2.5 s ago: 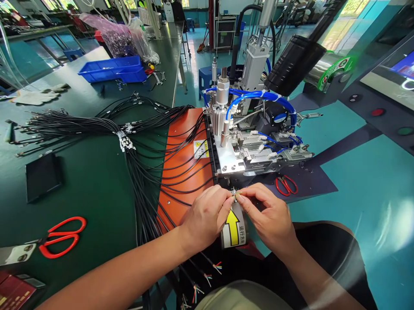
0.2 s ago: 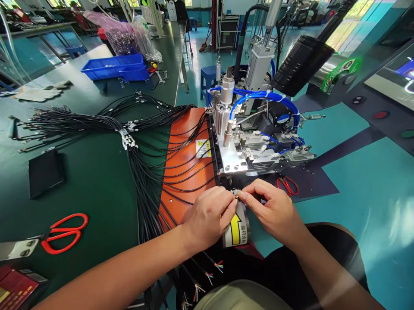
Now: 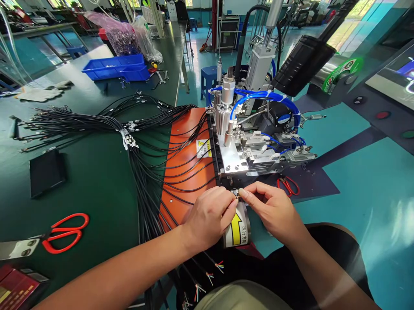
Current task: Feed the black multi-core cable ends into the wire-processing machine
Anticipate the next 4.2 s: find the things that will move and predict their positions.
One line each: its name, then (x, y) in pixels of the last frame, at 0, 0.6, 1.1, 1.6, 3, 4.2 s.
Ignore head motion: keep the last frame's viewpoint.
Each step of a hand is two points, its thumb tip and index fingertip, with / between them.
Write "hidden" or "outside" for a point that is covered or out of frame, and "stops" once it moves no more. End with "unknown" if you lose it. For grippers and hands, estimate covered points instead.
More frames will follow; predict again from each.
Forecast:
left hand: (235, 203)/(231, 210) (235, 201)/(237, 202) (227, 199)/(238, 193) stops

